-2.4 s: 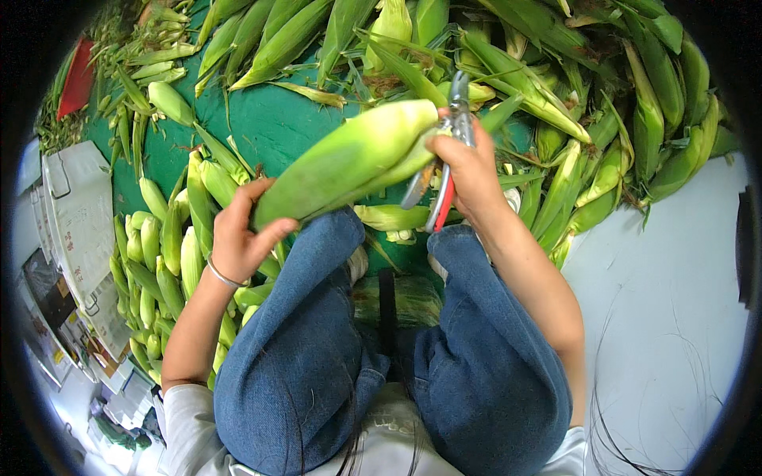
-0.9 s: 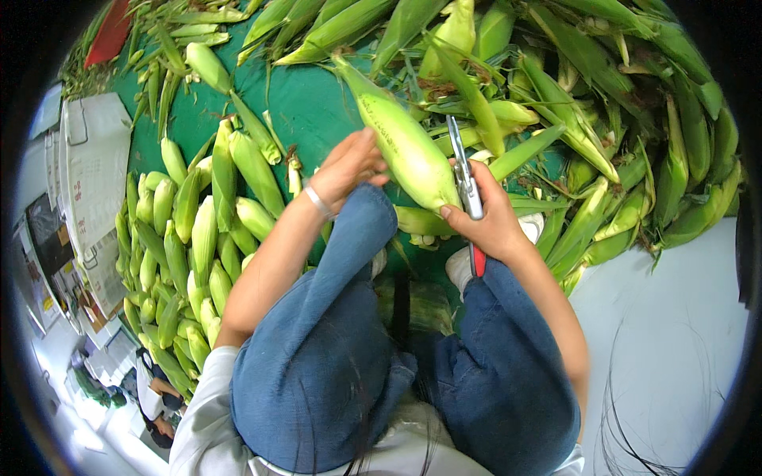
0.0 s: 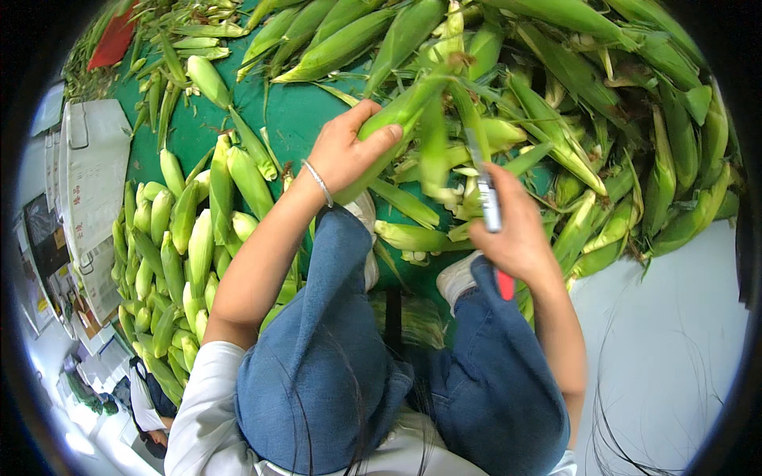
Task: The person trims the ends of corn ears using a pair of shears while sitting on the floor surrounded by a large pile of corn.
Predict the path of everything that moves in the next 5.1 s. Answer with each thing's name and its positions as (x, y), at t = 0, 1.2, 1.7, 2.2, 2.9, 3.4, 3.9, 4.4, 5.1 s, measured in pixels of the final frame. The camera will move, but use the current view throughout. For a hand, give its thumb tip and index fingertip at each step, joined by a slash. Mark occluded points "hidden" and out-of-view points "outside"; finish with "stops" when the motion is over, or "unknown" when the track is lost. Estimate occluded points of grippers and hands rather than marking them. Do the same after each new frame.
red-handled metal shears: (489, 205) (477, 182) (474, 211) (475, 222) (498, 191) (591, 236) (583, 159) (559, 211) (455, 195)
pale green ear of corn: (387, 133) (443, 153) (472, 183) (424, 160) (32, 234) hidden hidden hidden hidden
large green ear of corn with long stalk: (560, 17) (560, 17) (560, 17) (560, 17) (560, 17) (560, 17) (560, 17) (560, 17) (335, 22)
slender pointed corn husk: (555, 133) (555, 133) (555, 133) (555, 133) (555, 133) (555, 133) (563, 125) (521, 159) (503, 166)
left hand: (395, 131)/(386, 123) (413, 125)/(407, 128) (459, 218)/(440, 228) (427, 200)/(397, 199) (55, 217)/(67, 192) (290, 257)/(299, 240) (417, 195)/(409, 191) (459, 93)/(457, 73) (260, 11)/(271, 14)
right hand: (482, 222)/(490, 167) (436, 199)/(479, 146) (436, 230)/(450, 176) (452, 195)/(449, 170) (477, 206)/(498, 171) (582, 227)/(607, 223) (581, 188)/(592, 170) (548, 216)/(572, 183) (439, 214)/(431, 175)

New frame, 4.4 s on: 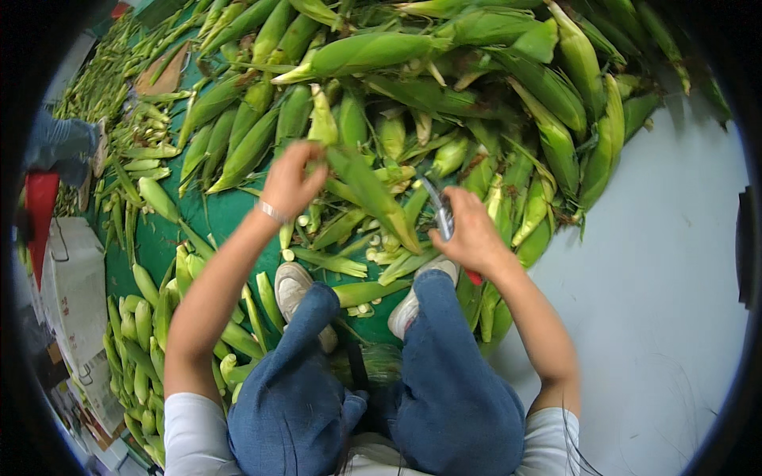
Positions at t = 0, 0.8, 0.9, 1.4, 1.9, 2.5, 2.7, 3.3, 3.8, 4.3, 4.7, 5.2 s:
red-handled metal shears: (445, 221) (342, 246) (329, 243) (357, 227) (331, 248) (340, 246) (341, 250) (338, 255) (336, 229) (338, 250) (341, 231) (324, 270)
large green ear of corn with long stalk: (367, 52) (210, 158) (227, 206) (226, 242) (248, 234) (259, 241) (252, 239) (255, 246) (250, 227) (261, 235) (252, 255) (235, 245)
loose outer husk leaves: hidden hidden hidden hidden hidden hidden hidden hidden hidden hidden (301, 218) (330, 183)
left hand: (324, 165)/(319, 149) (166, 155)/(176, 150) (179, 220)/(194, 211) (182, 247)/(199, 237) (205, 246)/(222, 236) (207, 241)/(233, 232) (208, 245)/(236, 238) (207, 251)/(234, 242) (202, 250)/(214, 225) (208, 214)/(236, 200) (206, 240)/(230, 223) (173, 249)/(202, 223)
right hand: (437, 230)/(447, 192) (331, 266)/(322, 238) (314, 251)/(310, 233) (336, 219)/(344, 207) (317, 258)/(318, 239) (327, 261)/(328, 236) (332, 267)/(331, 230) (328, 269)/(324, 238) (333, 236)/(322, 219) (321, 262)/(328, 233) (331, 240)/(328, 221) (317, 288)/(313, 265)

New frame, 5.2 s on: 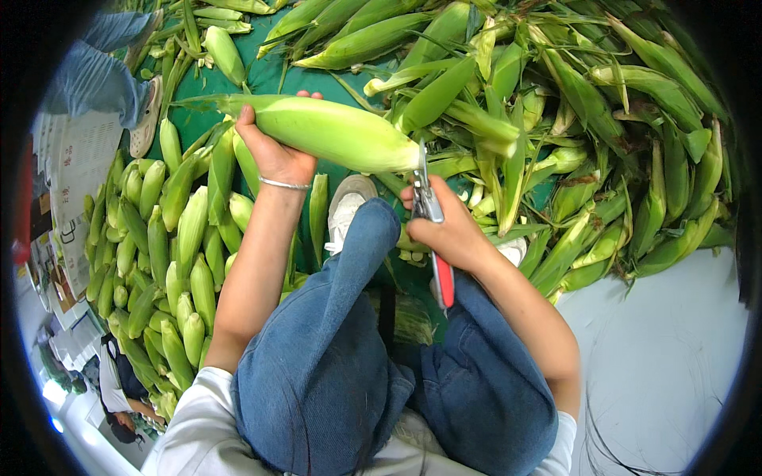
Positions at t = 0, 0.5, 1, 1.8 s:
red-handled metal shears: (429, 208) (454, 198) (455, 211) (433, 226)
large green ear of corn with long stalk: (327, 132) (341, 149) (363, 171) (349, 190)
left hand: (243, 108)/(293, 90) (336, 100)/(360, 114) (408, 159)/(398, 155) (381, 204)/(381, 190)
right hand: (414, 224)/(415, 196) (439, 210)/(446, 162) (443, 220)/(441, 183) (423, 241)/(426, 212)

